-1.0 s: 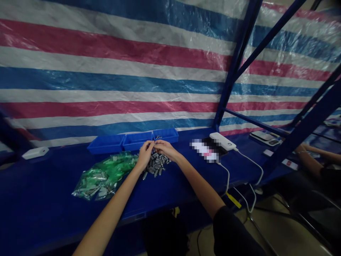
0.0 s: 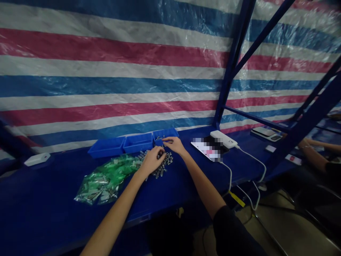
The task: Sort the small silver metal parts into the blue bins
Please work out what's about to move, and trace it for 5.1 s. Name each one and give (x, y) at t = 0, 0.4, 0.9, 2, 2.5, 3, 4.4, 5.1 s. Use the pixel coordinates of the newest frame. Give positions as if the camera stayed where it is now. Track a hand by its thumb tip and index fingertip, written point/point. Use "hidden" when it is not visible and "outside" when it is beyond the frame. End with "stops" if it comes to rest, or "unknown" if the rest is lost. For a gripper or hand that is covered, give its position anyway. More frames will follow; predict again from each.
small silver metal part: hidden hidden hidden (159, 144) (157, 147) (165, 137) hidden hidden
left hand: (166, 155)/(165, 153) (170, 162)/(170, 161) (167, 159)/(166, 158) (159, 148)/(158, 145) (157, 147)/(157, 148) (158, 149)/(159, 149) (164, 157)/(165, 156) (179, 167)/(179, 165)
right hand: (164, 143)/(162, 139) (168, 153)/(167, 151) (170, 156)/(167, 153) (159, 144)/(158, 142) (158, 146)/(156, 146) (167, 134)/(167, 133) (167, 150)/(165, 148) (165, 152)/(166, 152)

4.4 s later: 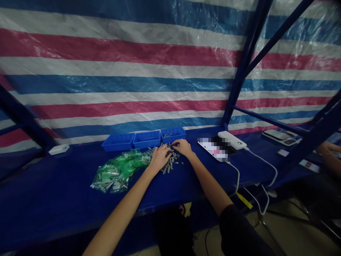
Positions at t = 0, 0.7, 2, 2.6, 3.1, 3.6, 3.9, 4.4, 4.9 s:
small silver metal part: hidden hidden (165, 140) (173, 135) hidden hidden hidden hidden hidden
left hand: (171, 153)/(172, 153) (185, 164)/(185, 162) (164, 141)/(165, 140) (181, 158)/(179, 156) (180, 161)/(181, 157) (168, 144)/(168, 145) (163, 142)/(164, 141) (171, 146)/(168, 143) (177, 156)/(177, 155)
right hand: (174, 147)/(172, 145) (172, 149)/(172, 149) (165, 141)/(162, 139) (176, 134)/(175, 132) (171, 143)/(171, 143) (169, 139)/(165, 143) (166, 143)/(163, 142) (170, 138)/(170, 140) (172, 137)/(171, 134)

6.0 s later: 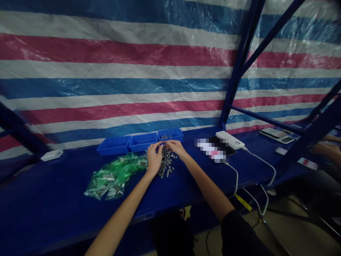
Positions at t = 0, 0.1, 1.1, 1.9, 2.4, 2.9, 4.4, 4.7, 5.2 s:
small silver metal part: (163, 144) (161, 144) (170, 138) hidden hidden hidden hidden hidden hidden
small silver metal part: hidden hidden hidden hidden (163, 144) (162, 142) (169, 138) hidden hidden
left hand: (162, 146)/(164, 143) (160, 144)/(162, 143) (175, 155)/(173, 149) (176, 160)/(174, 159) (162, 145)/(162, 145) (161, 143)/(162, 143) (174, 159)/(173, 157) (173, 154)/(172, 154) (158, 144)/(159, 143)
right hand: (165, 141)/(163, 143) (163, 143)/(161, 146) (170, 139)/(170, 139) (172, 137)/(171, 134) (165, 143)/(162, 144) (163, 144)/(161, 142) (171, 138)/(169, 137) (166, 140)/(164, 139) (161, 142)/(158, 145)

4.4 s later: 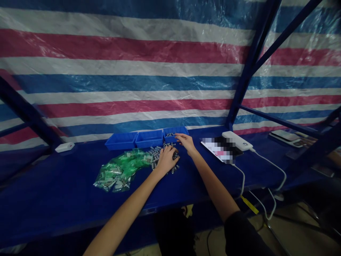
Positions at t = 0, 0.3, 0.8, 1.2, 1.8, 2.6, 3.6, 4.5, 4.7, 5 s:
small silver metal part: hidden hidden (166, 140) (166, 140) (173, 132) hidden hidden hidden hidden hidden
left hand: (179, 157)/(178, 154) (178, 152)/(178, 151) (164, 141)/(165, 140) (166, 142)/(166, 144) (176, 150)/(177, 148) (180, 154)/(177, 158) (172, 149)/(172, 150) (163, 140)/(164, 145) (162, 140)/(163, 146) (162, 141)/(162, 148)
right hand: (177, 136)/(175, 134) (172, 138)/(170, 137) (167, 139)/(164, 142) (166, 140)/(166, 142) (175, 136)/(173, 132) (177, 149)/(174, 148) (173, 148)/(174, 147) (168, 142)/(167, 140) (166, 144)/(164, 142) (165, 145)/(163, 143)

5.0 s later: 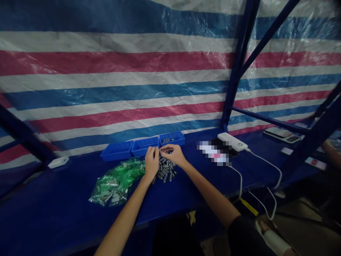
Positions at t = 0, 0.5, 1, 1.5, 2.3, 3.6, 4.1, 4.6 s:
small silver metal part: (159, 149) (170, 143) hidden hidden hidden hidden hidden hidden
left hand: (158, 149)/(159, 156) (159, 149)/(161, 156) (167, 155)/(167, 157) (176, 165)/(176, 166) (169, 155)/(169, 158) (166, 154)/(167, 157) (167, 156)/(167, 155) (165, 154)/(166, 153)
right hand: (161, 152)/(159, 150) (169, 145)/(169, 143) (175, 149)/(172, 148) (173, 153)/(170, 152) (174, 144)/(171, 142) (174, 143)/(173, 144) (171, 158)/(170, 155) (172, 155)/(173, 155)

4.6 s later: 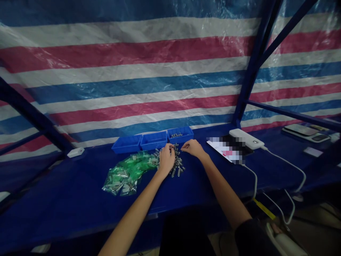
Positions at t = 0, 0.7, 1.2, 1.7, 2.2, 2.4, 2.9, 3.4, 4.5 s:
small silver metal part: hidden (171, 145) (180, 135) hidden hidden hidden hidden hidden hidden
left hand: (173, 149)/(174, 147) (169, 143)/(168, 144) (142, 147)/(138, 144) (142, 148)/(139, 144) (182, 159)/(182, 158) (184, 160)/(183, 160) (178, 151)/(176, 150) (176, 147)/(177, 144) (171, 143)/(171, 144)
right hand: (180, 150)/(181, 150) (171, 149)/(171, 150) (181, 136)/(181, 134) (179, 149)/(174, 147) (179, 149)/(176, 147) (179, 149)/(177, 148) (182, 137)/(180, 140) (175, 143)/(174, 143) (172, 145)/(171, 145)

